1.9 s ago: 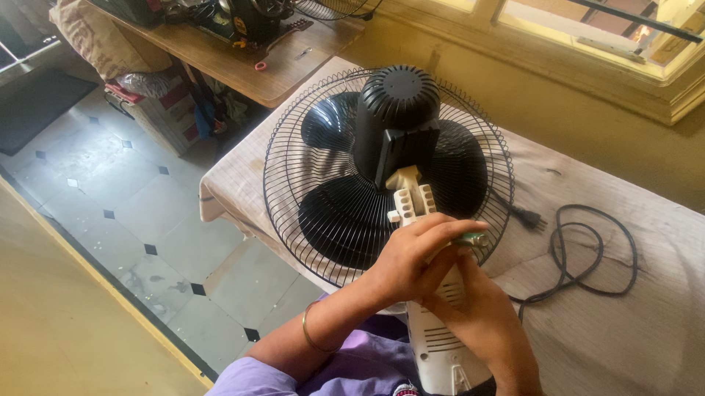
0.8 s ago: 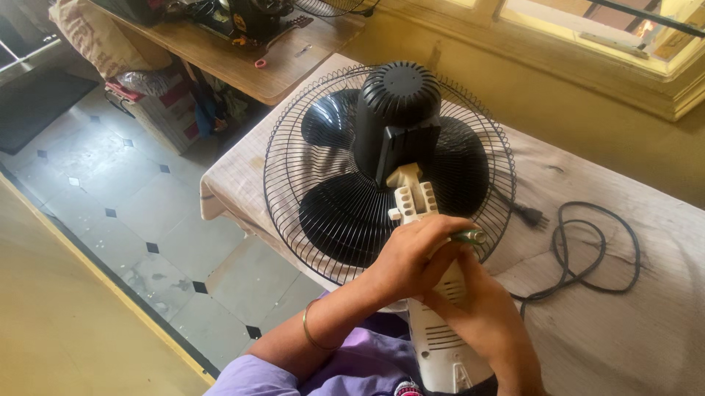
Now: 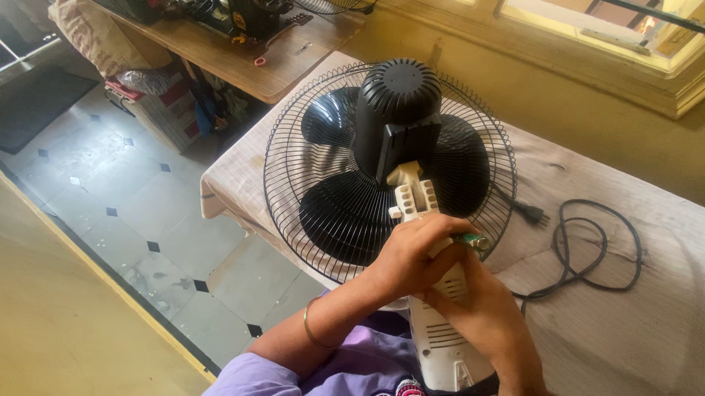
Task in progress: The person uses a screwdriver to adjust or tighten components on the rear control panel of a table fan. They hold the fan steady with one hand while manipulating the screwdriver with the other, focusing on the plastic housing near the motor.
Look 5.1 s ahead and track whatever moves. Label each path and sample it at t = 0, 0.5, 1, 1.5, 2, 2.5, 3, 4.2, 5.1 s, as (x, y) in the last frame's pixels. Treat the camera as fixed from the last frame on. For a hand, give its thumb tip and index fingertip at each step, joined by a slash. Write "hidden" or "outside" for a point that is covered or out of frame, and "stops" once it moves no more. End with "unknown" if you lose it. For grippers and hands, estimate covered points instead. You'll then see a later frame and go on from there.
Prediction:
green-handled screwdriver: (467, 239) (463, 237) (465, 239) (469, 242) (468, 243) (468, 240) (470, 237) (473, 237) (474, 225)
left hand: (461, 248)/(468, 226) (461, 249)/(476, 227) (463, 249)/(473, 226) (462, 251)/(473, 231) (462, 250)/(477, 231) (464, 249)/(478, 217) (460, 248)/(481, 220) (462, 247)/(469, 222) (461, 238)/(474, 207)

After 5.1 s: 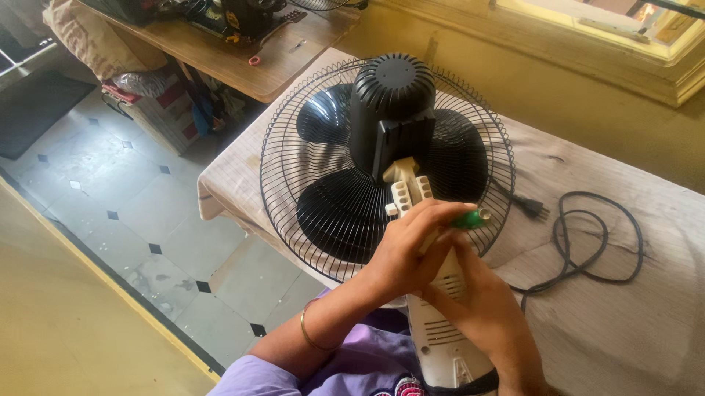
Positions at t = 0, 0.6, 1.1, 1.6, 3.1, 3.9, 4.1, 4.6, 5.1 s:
green-handled screwdriver: (468, 221) (550, 270) (544, 275) (536, 280) hidden hidden hidden hidden (600, 391)
black table fan with white stand: (398, 180) (471, 205) (596, 241) (470, 200) (452, 195) (477, 199) (472, 198) (434, 196) (413, 193)
left hand: (456, 234)/(468, 203) (537, 296)/(561, 264) (654, 365)/(680, 338) (522, 282)/(543, 258) (445, 122)/(436, 77) (383, 94)/(372, 76) (416, 84)/(407, 61) (420, 95)/(416, 80) (434, 94)/(428, 77)
right hand: (409, 282)/(450, 229) (471, 314)/(511, 265) (504, 344)/(540, 304) (545, 371)/(607, 294) (497, 282)/(512, 247) (480, 285)/(511, 243) (471, 295)/(496, 252) (470, 292)/(491, 254) outside/(642, 386)

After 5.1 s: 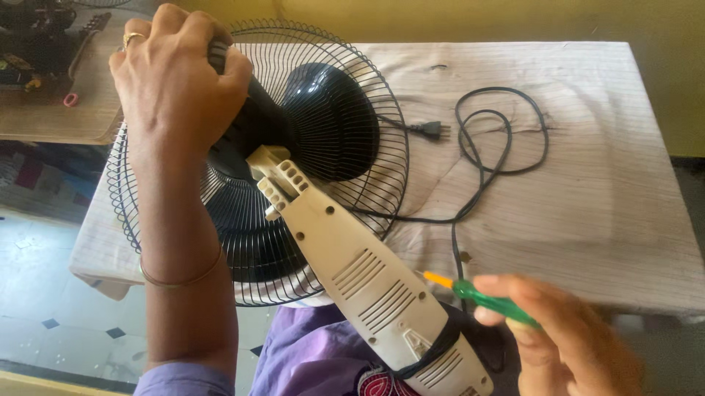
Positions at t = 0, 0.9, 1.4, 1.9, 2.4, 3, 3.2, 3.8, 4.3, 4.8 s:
green-handled screwdriver: (483, 299) (447, 314) (440, 313) (442, 299) (556, 322) (393, 218) (380, 221) (400, 173) hidden hidden
black table fan with white stand: (270, 174) (266, 172) (269, 175) (273, 173) (287, 168) (286, 168) (285, 164) (305, 136) (324, 101) (309, 93)
left hand: (226, 56)/(213, 39) (225, 54)/(214, 36) (230, 56)/(218, 43) (233, 58)/(216, 36) (208, 142)/(144, 42) (222, 164)/(153, 62) (222, 159)/(157, 64) (253, 120)/(189, 42) (269, 91)/(205, 34) (398, 125)/(401, 54)
right hand: (522, 326)/(512, 277) (475, 332)/(463, 300) (458, 330)/(452, 298) (449, 324)/(460, 295) (495, 299)/(493, 293) (376, 223)/(361, 209) (360, 233)/(343, 207) (377, 196)/(366, 163) (441, 142)/(451, 109) (488, 133)/(493, 111)

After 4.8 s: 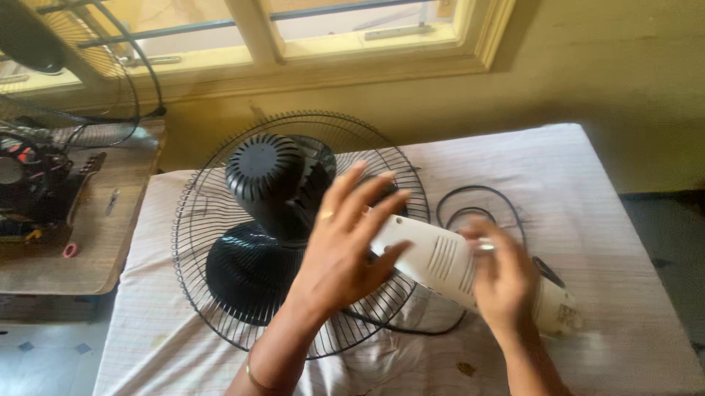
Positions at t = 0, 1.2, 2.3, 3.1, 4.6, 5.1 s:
green-handled screwdriver: hidden (568, 254) (519, 230) (527, 232) (513, 315) (508, 308)
black table fan with white stand: (319, 231) (331, 221) (329, 218) (328, 219) (325, 225) (321, 225)
left hand: (400, 247)/(395, 195) (466, 248)/(444, 229) (439, 240)/(444, 214) stops
right hand: (478, 240)/(479, 221) (631, 251)/(570, 250) (540, 220)/(533, 203) (551, 228)/(547, 204) (528, 324)/(540, 304) (520, 314)/(541, 299)

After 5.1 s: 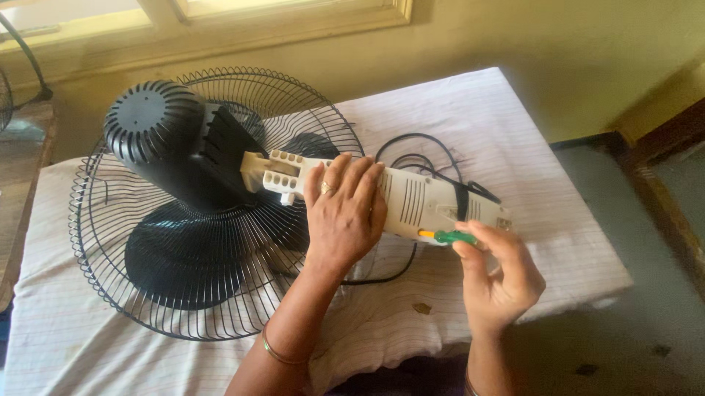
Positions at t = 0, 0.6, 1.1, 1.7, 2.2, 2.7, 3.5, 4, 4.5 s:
green-handled screwdriver: (447, 236) (449, 240) (521, 235) (540, 216) (541, 212) (542, 213) (538, 214) (539, 214) (568, 258)
right hand: (458, 240)/(474, 221) (458, 246)/(463, 223) (548, 240)/(562, 226) (566, 216)/(574, 200) (571, 215)/(580, 194) (567, 221)/(580, 204) (569, 216)/(574, 206) (561, 218)/(570, 201) (596, 261)/(609, 246)

